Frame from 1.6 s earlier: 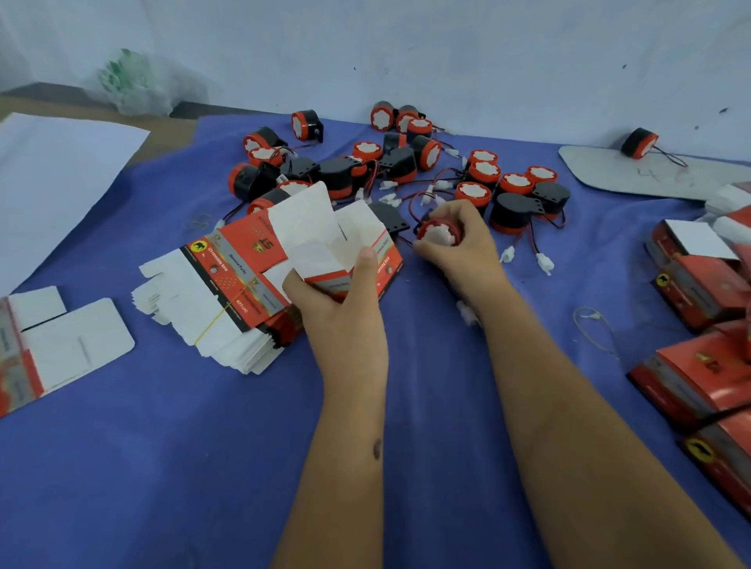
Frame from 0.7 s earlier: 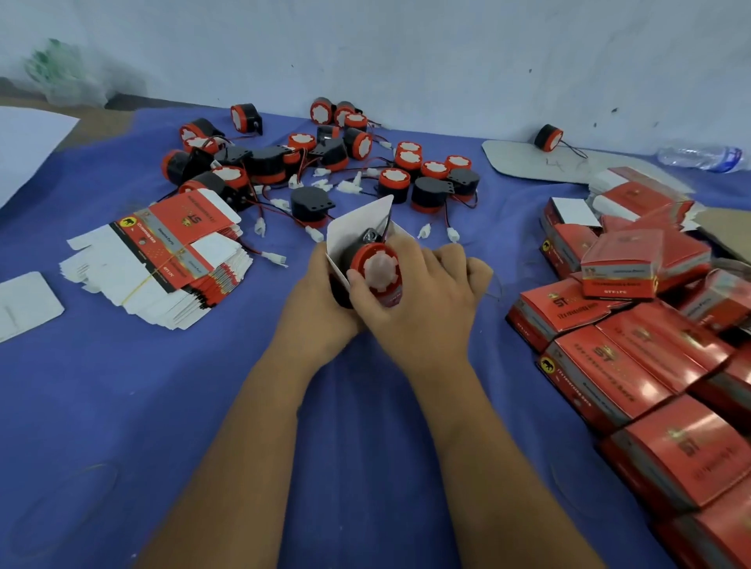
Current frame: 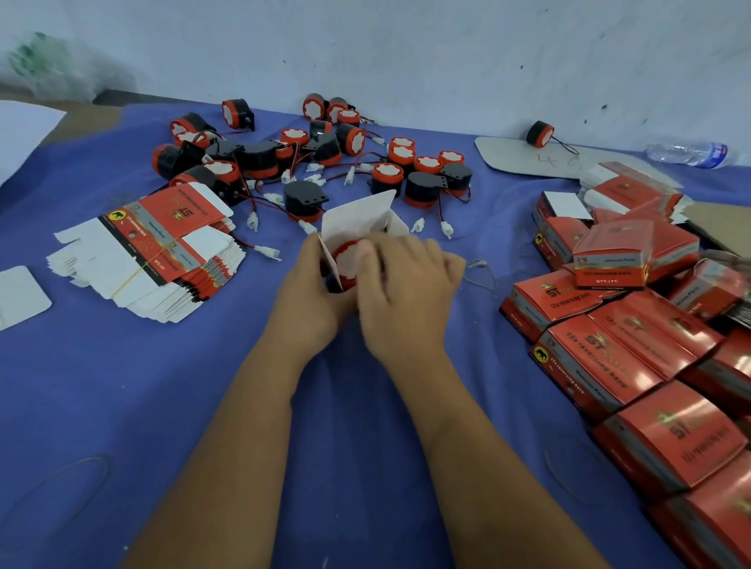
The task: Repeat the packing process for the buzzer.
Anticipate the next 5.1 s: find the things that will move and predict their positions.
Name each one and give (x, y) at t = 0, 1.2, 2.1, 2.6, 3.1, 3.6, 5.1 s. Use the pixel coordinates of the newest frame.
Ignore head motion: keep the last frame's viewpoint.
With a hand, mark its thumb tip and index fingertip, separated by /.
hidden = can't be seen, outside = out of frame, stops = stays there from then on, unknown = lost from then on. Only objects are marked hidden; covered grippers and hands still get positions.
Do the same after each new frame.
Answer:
red buzzer box: (356, 235) (349, 247) (367, 253) (363, 259) (365, 263) (370, 275) (370, 297)
red and black buzzer: (349, 260) (349, 246) (372, 269) (364, 273) (356, 263) (356, 273) hidden
left hand: (372, 280)/(353, 248) (352, 303)/(368, 270) (384, 304)/(369, 259) (387, 296)/(366, 255) (352, 254)/(334, 216) (357, 266)/(362, 225) (325, 286)/(354, 268)
right hand: (375, 240)/(366, 254) (349, 275)/(337, 284) (398, 255)/(407, 266) (396, 257)/(403, 274) (398, 230)/(369, 262) (395, 246)/(383, 233) (413, 288)/(379, 259)

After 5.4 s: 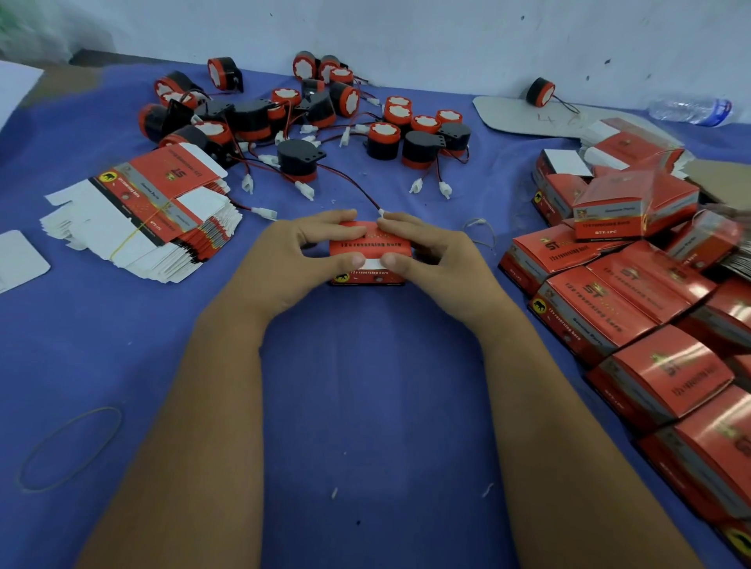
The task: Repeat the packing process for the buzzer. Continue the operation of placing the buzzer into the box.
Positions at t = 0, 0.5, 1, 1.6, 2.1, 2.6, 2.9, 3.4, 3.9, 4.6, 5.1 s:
red buzzer box: (370, 250) (367, 256) (366, 246) (372, 237) (499, 195) (512, 209) stops
stack of flat boxes: (148, 211) (148, 211) (148, 211) (148, 211) (144, 200) (212, 218) (308, 229) (350, 257) (360, 278) (340, 249) (209, 223)
red buzzer box: hidden hidden hidden hidden hidden hidden hidden (393, 233) (401, 248) (430, 215) (437, 205)
left hand: (363, 260)/(367, 223) (359, 230)/(366, 219) (341, 242)/(364, 215) (360, 245)/(365, 228) (238, 238)/(221, 195) (276, 221)/(252, 191) (360, 263)/(363, 225) (381, 289)/(340, 172) (378, 278)/(352, 190) (337, 229)/(304, 225) (284, 247)/(250, 215)
right hand: (383, 259)/(379, 225) (386, 237)/(380, 219) (386, 235)/(386, 231) (376, 257)/(381, 247) (455, 239)/(486, 196) (375, 247)/(373, 225) (386, 222)/(403, 195) (430, 224)/(432, 218) (399, 237)/(438, 224) (463, 211)/(462, 222) (466, 210)/(467, 222)

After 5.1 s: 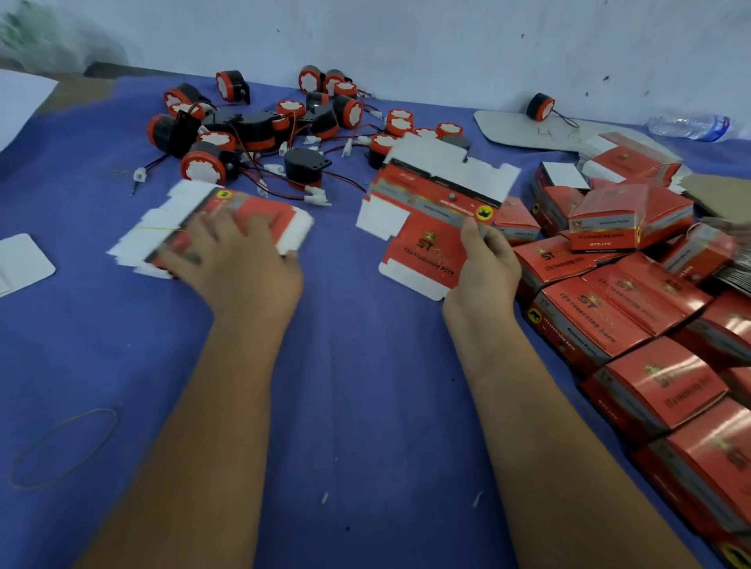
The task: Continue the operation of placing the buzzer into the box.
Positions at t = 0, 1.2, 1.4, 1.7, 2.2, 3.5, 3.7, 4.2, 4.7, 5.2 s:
stack of flat boxes: (211, 229) (123, 224) stops
red buzzer box: (434, 215) (330, 209) (345, 215) (397, 226) (377, 228) (371, 251) (374, 252) (376, 248) (337, 186) (202, 186)
left hand: (284, 253)/(252, 222) (350, 199)/(307, 156) (351, 202)/(319, 144) (399, 266)/(360, 155) (387, 225)/(350, 183) (357, 239)/(367, 194) (356, 250)/(374, 210) (337, 185)/(356, 177) (340, 211)/(312, 192) (231, 193)/(182, 204)
right hand: (463, 220)/(463, 231) (364, 221)/(369, 259) (394, 228)/(384, 240) (449, 212)/(440, 224) (396, 210)/(391, 203) (387, 239)/(383, 207) (407, 218)/(381, 212) (423, 207)/(387, 221) (405, 201)/(392, 213) (288, 168)/(286, 140)

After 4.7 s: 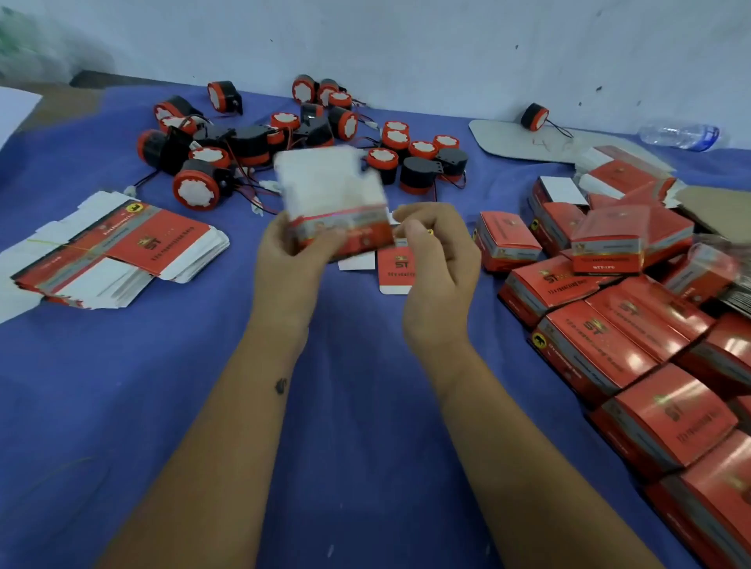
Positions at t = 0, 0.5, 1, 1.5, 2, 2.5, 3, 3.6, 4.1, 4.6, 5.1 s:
red buzzer box: (334, 208) (185, 200) (237, 191) (351, 236) (343, 236) (352, 239) (365, 262) (365, 263) (358, 257) (359, 256) (360, 267)
red and black buzzer: (298, 181) (297, 176) (374, 148) (478, 226) (367, 239) (346, 256) (352, 269) (358, 268) (347, 258) (349, 259) hidden
left hand: (339, 234)/(309, 213) (225, 217)/(174, 229) (280, 213)/(220, 204) (389, 266)/(320, 226) (361, 276)/(327, 236) (368, 284)/(334, 228) (384, 300)/(363, 229) (378, 292)/(362, 239) (333, 249)/(350, 221) (334, 236)/(335, 204) (334, 250)/(342, 219)
right hand: (407, 228)/(393, 240) (283, 185)/(281, 155) (347, 160)/(370, 126) (443, 209)/(481, 220) (355, 246)/(369, 196) (364, 253)/(358, 284) (417, 211)/(418, 194) (390, 230)/(389, 215) (386, 252)/(375, 250) (405, 223)/(388, 201) (387, 251)/(367, 230)

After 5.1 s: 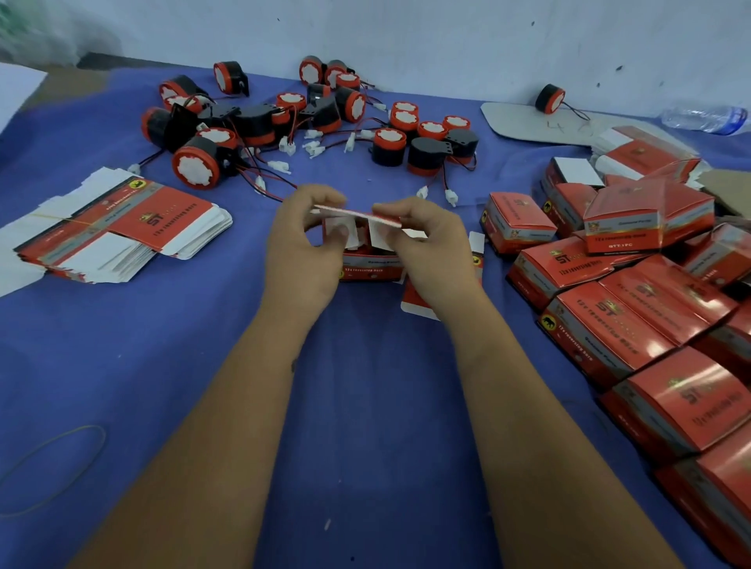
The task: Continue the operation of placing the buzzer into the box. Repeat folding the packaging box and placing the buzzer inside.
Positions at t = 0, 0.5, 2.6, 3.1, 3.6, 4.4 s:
red buzzer box: (364, 244) (358, 247) hidden (556, 190) stops
red buzzer box: (419, 293) (419, 293) (419, 293) (373, 261) (353, 214) (378, 176)
left hand: (339, 228)/(347, 195) (346, 262)/(346, 214) (367, 259)/(387, 229) (328, 236)/(320, 201) (297, 134)/(281, 137) (421, 212)/(338, 86)
right hand: (393, 231)/(373, 209) (369, 260)/(373, 224) unknown

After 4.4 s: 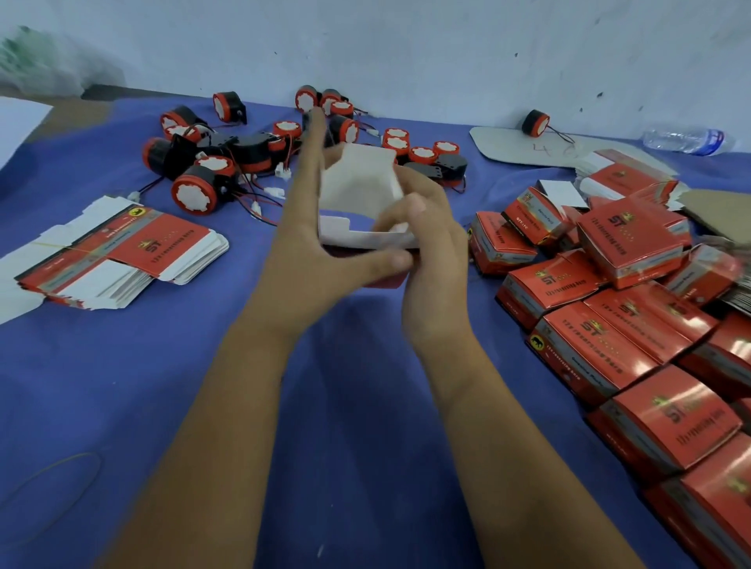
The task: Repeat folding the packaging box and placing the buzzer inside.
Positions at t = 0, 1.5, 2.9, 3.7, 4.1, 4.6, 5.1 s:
red buzzer box: (364, 211) (371, 249) (369, 288) (286, 181) (289, 177) (301, 197) (323, 231)
red and black buzzer: (422, 171) (422, 171) (422, 171) (422, 171) (410, 183) (394, 217) (412, 263)
left hand: (407, 240)/(328, 124) (365, 238)/(369, 199) (318, 223)/(289, 197) (341, 224)/(280, 201) (346, 226)/(295, 204) (348, 228)/(294, 205) (359, 253)/(299, 218)
right hand: (402, 204)/(372, 224) (386, 214)/(376, 215) (377, 243)/(363, 227) (408, 191)/(417, 153) (401, 197)/(417, 166) (367, 223)/(395, 187) (430, 254)/(441, 229)

